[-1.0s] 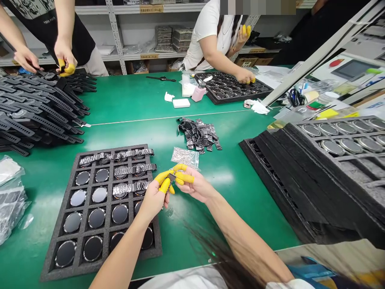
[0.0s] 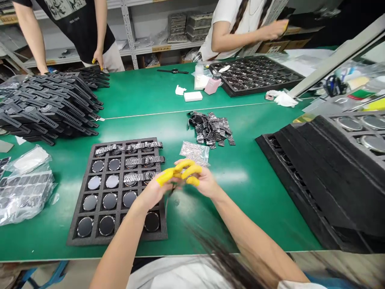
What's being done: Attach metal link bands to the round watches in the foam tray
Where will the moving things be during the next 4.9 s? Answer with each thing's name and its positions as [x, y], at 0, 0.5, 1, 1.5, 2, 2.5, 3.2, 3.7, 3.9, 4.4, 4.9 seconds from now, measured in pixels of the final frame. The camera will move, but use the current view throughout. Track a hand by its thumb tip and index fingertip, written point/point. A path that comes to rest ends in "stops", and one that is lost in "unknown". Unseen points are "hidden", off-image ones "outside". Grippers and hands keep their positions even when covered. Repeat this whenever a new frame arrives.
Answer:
black metal link band: [176, 181] [184, 180] [188, 180] [182, 184] [181, 182] [179, 184] [179, 185] [184, 168] [182, 161] [165, 178] [180, 164]
round black watch: [149, 197] [152, 197] [149, 195] [170, 164] [174, 168] [173, 168] [174, 170] [172, 170] [168, 168] [161, 164] [171, 171]
left hand: [171, 176]/[180, 177] [153, 205]/[149, 200] [146, 193]/[146, 192] [175, 165]/[174, 160] [168, 171]/[182, 162] [167, 171]/[181, 161] [176, 172]/[179, 164] [178, 173]/[172, 166] [178, 167]/[172, 164] [174, 165]/[170, 159] [174, 172]/[174, 159]
right hand: [187, 180]/[183, 179] [191, 167]/[187, 169] [189, 166]/[186, 169] [179, 169]/[174, 175] [177, 172]/[175, 179] [178, 170]/[176, 177] [182, 167]/[178, 173] [180, 166]/[182, 166] [187, 161]/[187, 158] [192, 161]/[192, 165] [187, 165]/[185, 168]

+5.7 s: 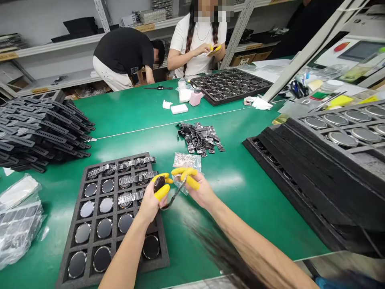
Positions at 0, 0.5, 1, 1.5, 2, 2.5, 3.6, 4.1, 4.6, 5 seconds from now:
black metal link band: [174, 195] [171, 189] [171, 188] [171, 191] [170, 195] [170, 186] [154, 218] stops
round black watch: [159, 185] [166, 188] [165, 188] [166, 188] [165, 191] [166, 198] [148, 220] stops
black metal link band: hidden hidden hidden hidden hidden hidden hidden hidden [176, 176] [174, 272]
left hand: [170, 185]/[170, 177] [158, 193]/[173, 178] [158, 192]/[173, 178] [158, 191]/[173, 178] [170, 190]/[175, 183] [165, 188]/[165, 182] [136, 254]/[142, 233] unknown
right hand: [185, 179]/[180, 180] [168, 194]/[170, 199] [169, 193]/[173, 199] [170, 190]/[174, 197] [169, 187]/[173, 196] [173, 192]/[173, 195] [169, 193]/[166, 187] [179, 139]/[177, 140] [172, 162]/[175, 162] [185, 186]/[183, 184]

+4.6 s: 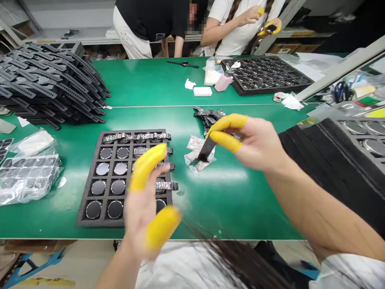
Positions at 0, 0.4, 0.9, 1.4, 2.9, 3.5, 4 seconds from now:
round black watch: [138, 186] [138, 186] [138, 186] [138, 186] [141, 186] [154, 191] [165, 201]
black metal link band: [207, 148] [182, 227] [172, 241] [179, 213] [200, 208] [186, 198] [181, 205]
right hand: [209, 132]/[208, 134] [197, 165]/[194, 164] [197, 159]/[206, 162] [198, 185]/[197, 190] [208, 210]/[206, 215] [180, 199]/[178, 205] [174, 203]/[173, 214]

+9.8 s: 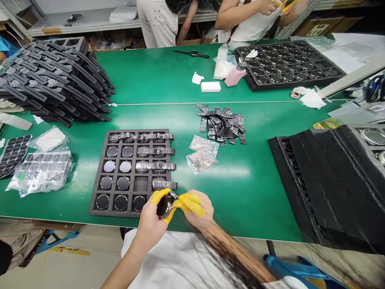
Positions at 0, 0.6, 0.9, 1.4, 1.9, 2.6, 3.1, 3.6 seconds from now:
round black watch: [164, 206] [161, 208] [159, 201] [162, 203] [163, 203] [160, 204] [150, 218] [141, 185]
black metal link band: [173, 196] [166, 217] [165, 204] [168, 206] [168, 206] [165, 210] [159, 213] [145, 181]
left hand: [172, 207]/[170, 192] [173, 208]/[172, 197] [157, 202]/[167, 188] [152, 207]/[169, 191] [152, 209]/[169, 192] [163, 211]/[171, 196] [148, 212]/[154, 198] [131, 190]/[142, 181]
right hand: [177, 203]/[176, 203] [177, 203]/[176, 199] [170, 207]/[168, 213] [163, 211]/[167, 217] [163, 210]/[169, 218] [165, 204]/[168, 215] [159, 226]/[162, 221] [157, 185]/[147, 185]

